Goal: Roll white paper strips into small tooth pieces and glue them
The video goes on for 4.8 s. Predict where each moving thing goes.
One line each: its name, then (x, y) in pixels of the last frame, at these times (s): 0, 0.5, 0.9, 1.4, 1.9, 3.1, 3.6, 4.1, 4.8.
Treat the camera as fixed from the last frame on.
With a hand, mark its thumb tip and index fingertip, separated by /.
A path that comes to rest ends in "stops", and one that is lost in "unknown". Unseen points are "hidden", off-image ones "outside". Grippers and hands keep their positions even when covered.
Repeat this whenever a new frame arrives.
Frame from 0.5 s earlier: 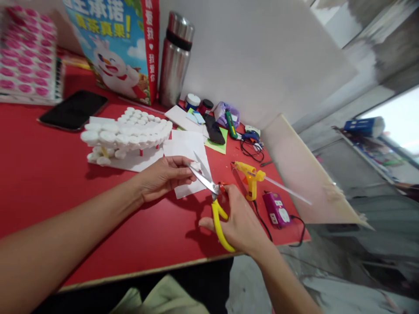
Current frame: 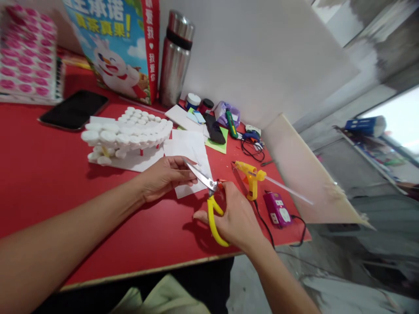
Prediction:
scissors with yellow and red handles: (213, 192) (213, 195) (215, 197) (230, 202) (223, 204) (226, 208) (238, 204) (223, 182) (218, 180)
small white rolled paper tooth: (197, 169) (197, 172) (198, 174) (201, 177) (202, 180) (202, 183) (203, 183) (202, 179) (198, 172)
left hand: (200, 177)/(196, 167) (203, 180)/(198, 172) (203, 181)/(197, 175) (204, 182)/(200, 175) (204, 188)/(202, 177) (206, 191)/(200, 182) (206, 189)/(207, 179) (205, 182)/(203, 178) (205, 173)/(202, 173)
right hand: (197, 208)/(217, 192) (200, 208)/(220, 203) (204, 209)/(221, 207) (217, 216)/(230, 198) (211, 214)/(225, 197) (217, 217)/(233, 217) (225, 208)/(240, 221) (225, 189)/(230, 189) (211, 181)/(198, 167)

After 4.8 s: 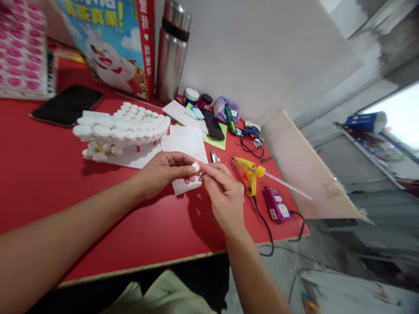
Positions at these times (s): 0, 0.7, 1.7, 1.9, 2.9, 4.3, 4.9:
small white rolled paper tooth: (196, 167) (195, 165) (194, 163) (193, 165) (192, 165) (185, 149) (174, 156)
white tissue sheet: (188, 150) (188, 150) (188, 150) (188, 150) (188, 150) (196, 156) (196, 156)
left hand: (202, 169)/(199, 169) (201, 171)/(197, 168) (200, 169)/(195, 166) (199, 170)/(195, 169) (200, 168)/(193, 169) (186, 153)/(186, 148) (174, 158)/(170, 160)
right hand: (209, 176)/(196, 162) (207, 178)/(193, 162) (206, 177)/(199, 164) (207, 177)/(200, 163) (206, 176)/(204, 158) (189, 173)/(191, 164) (198, 163)/(197, 167)

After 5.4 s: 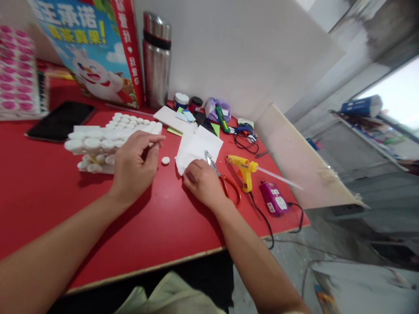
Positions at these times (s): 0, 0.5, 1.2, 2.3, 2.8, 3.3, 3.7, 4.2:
white tissue sheet: (189, 155) (210, 171) (185, 169) (185, 165) (182, 158) (204, 165) (199, 170) (195, 184)
left hand: (158, 145)/(166, 141) (175, 141)/(185, 153) (179, 158)/(186, 153) (175, 154)/(183, 149) (172, 146)/(189, 146) (200, 179)/(209, 166) (187, 157)/(184, 153) (182, 156)/(179, 161)
right hand: (185, 173)/(184, 177) (219, 176)/(217, 174) (230, 154)/(231, 164) (227, 149)/(218, 139) (208, 157)/(208, 147) (213, 154)/(209, 154) (209, 157)/(207, 160) (201, 167)/(197, 159)

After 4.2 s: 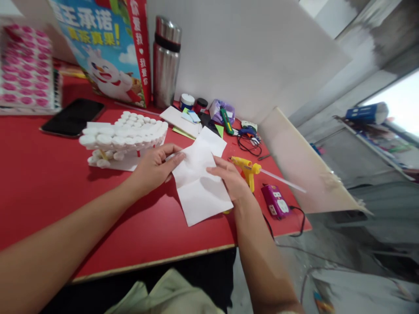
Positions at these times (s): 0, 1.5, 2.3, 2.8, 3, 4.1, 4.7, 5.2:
white tissue sheet: (200, 183) (204, 180) (201, 178) (201, 180) (205, 182) (203, 185) (196, 200) (208, 199)
left hand: (188, 156)/(185, 160) (179, 150)/(180, 153) (189, 161)/(183, 160) (187, 163)/(189, 159) (182, 160)/(186, 157) (190, 168)/(190, 166) (190, 168)/(188, 165) (188, 171)/(191, 170)
right hand: (206, 167)/(202, 158) (223, 160)/(217, 163) (209, 169)/(215, 162) (209, 169)/(207, 162) (217, 172)/(213, 163) (201, 178)/(197, 172) (214, 175)/(200, 178) (183, 177)/(180, 169)

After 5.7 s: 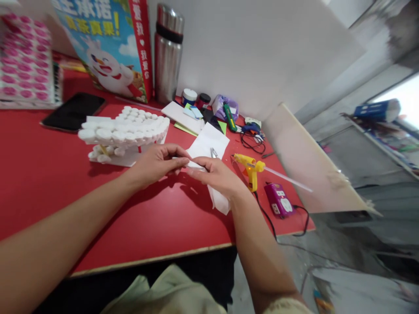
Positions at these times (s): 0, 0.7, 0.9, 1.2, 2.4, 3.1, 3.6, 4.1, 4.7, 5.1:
white tissue sheet: (213, 188) (211, 190) (211, 187) (195, 168) (199, 168) (212, 202) (210, 193) (212, 198) stops
left hand: (192, 161)/(188, 161) (189, 162)/(195, 162) (187, 151)/(190, 157) (194, 158)/(182, 176) (188, 163)/(183, 174) (183, 163)/(182, 169) (187, 164)/(193, 164) (189, 159)/(189, 170) (187, 163)/(193, 156) (192, 157)/(194, 164)
right hand: (186, 169)/(184, 170) (192, 158)/(194, 167) (195, 158)/(194, 165) (192, 168)/(189, 177) (191, 167)/(191, 175) (189, 163)/(192, 177) (190, 158)/(192, 171) stops

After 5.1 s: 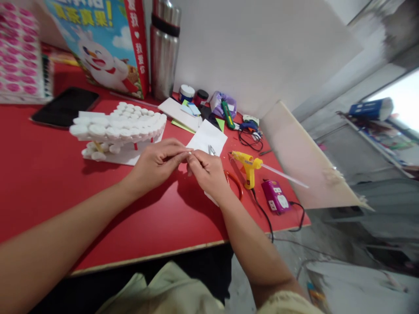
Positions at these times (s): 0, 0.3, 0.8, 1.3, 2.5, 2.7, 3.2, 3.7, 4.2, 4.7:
white tissue sheet: (209, 195) (209, 195) (191, 194) (198, 187) (198, 181) stops
left hand: (189, 154)/(192, 161) (188, 154)/(193, 158) (185, 149)/(188, 153) (184, 151)/(187, 155) (190, 151)/(192, 157) (188, 151)/(192, 158) (189, 152)/(192, 157) (186, 150)/(189, 154) stops
right hand: (189, 156)/(190, 172) (188, 156)/(186, 172) (190, 150)/(187, 154) (185, 152)/(189, 157) (188, 153)/(190, 156) (187, 152)/(191, 157) (187, 153)/(190, 157) (183, 154)/(191, 154) (189, 151)/(192, 155) (191, 150)/(185, 150)

